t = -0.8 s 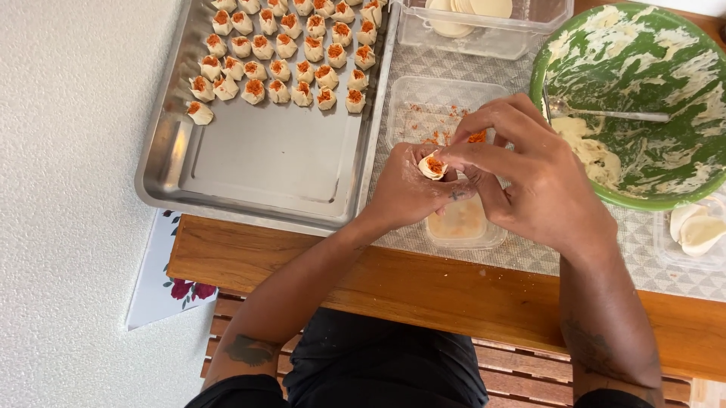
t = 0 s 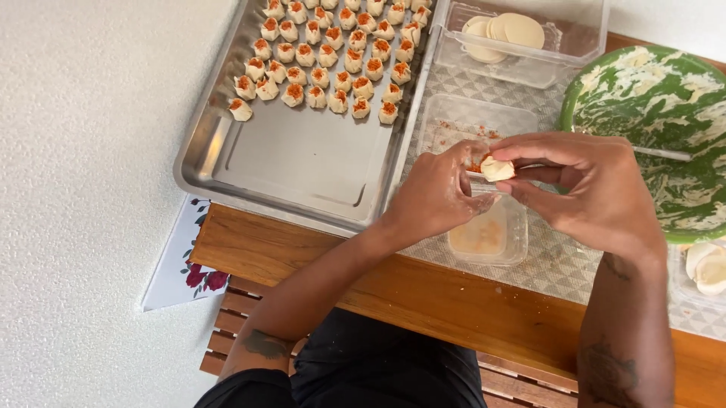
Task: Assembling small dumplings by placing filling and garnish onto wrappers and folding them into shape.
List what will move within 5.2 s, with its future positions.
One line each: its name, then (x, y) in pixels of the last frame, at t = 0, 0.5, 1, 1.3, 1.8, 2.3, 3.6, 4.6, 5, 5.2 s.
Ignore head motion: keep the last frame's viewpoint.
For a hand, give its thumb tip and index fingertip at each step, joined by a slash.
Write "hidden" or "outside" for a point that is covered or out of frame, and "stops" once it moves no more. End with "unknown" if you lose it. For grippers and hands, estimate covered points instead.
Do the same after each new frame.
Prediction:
dumpling with orange garnish: (497, 169) (319, 136) (255, 113) (258, 112) stops
round dumpling wrapper: hidden hidden hidden hidden hidden hidden (515, 20) outside (560, 100) (582, 115)
round dumpling wrapper: hidden hidden hidden hidden hidden hidden hidden outside (552, 103) (562, 100)
left hand: (499, 199)/(493, 150) (234, 115)/(225, 107) (186, 107)/(188, 107) (195, 107)/(192, 108) (194, 107)/(194, 107) (240, 91)/(233, 87) outside outside (580, 100)/(565, 107) (612, 117)/(590, 110)
right hand: (504, 188)/(498, 151) (319, 148)/(305, 133) (262, 117)/(250, 116) (257, 116)/(248, 116) (252, 97)/(235, 72) (513, 196)/(517, 193) (521, 27)/(514, 33) outside (619, 101)/(615, 103) (591, 122)/(650, 64)

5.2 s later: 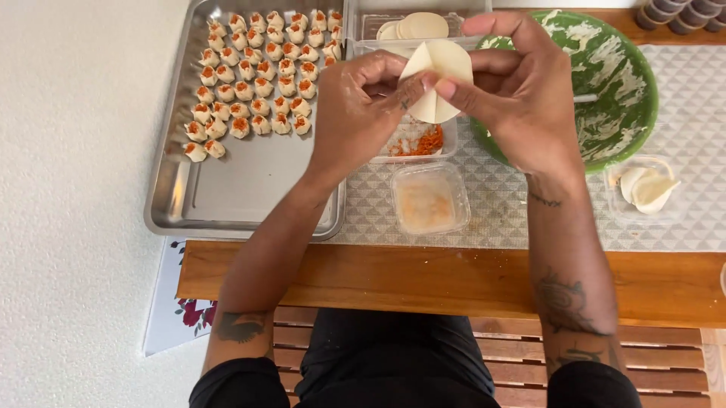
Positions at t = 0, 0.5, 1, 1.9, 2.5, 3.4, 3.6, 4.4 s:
round dumpling wrapper: (424, 82) (369, 36) (411, 82) (421, 49) outside (448, 67) (404, 83) (416, 102)
round dumpling wrapper: (451, 75) (449, 22) (416, 23) stops
left hand: (436, 78)/(429, 77) (369, 28)/(368, 24) (398, 77)/(396, 54) (382, 114)/(391, 20) (316, 99)/(309, 63) (400, 109)/(392, 89) (438, 111)/(437, 118) (445, 124)/(453, 100)
right hand: (434, 85)/(461, 32) (449, 18)/outside (419, 75)/(432, 59) (438, 22)/(437, 12) outside (468, 48)/(474, 40) (424, 96)/(422, 89) (424, 141)/(398, 100)

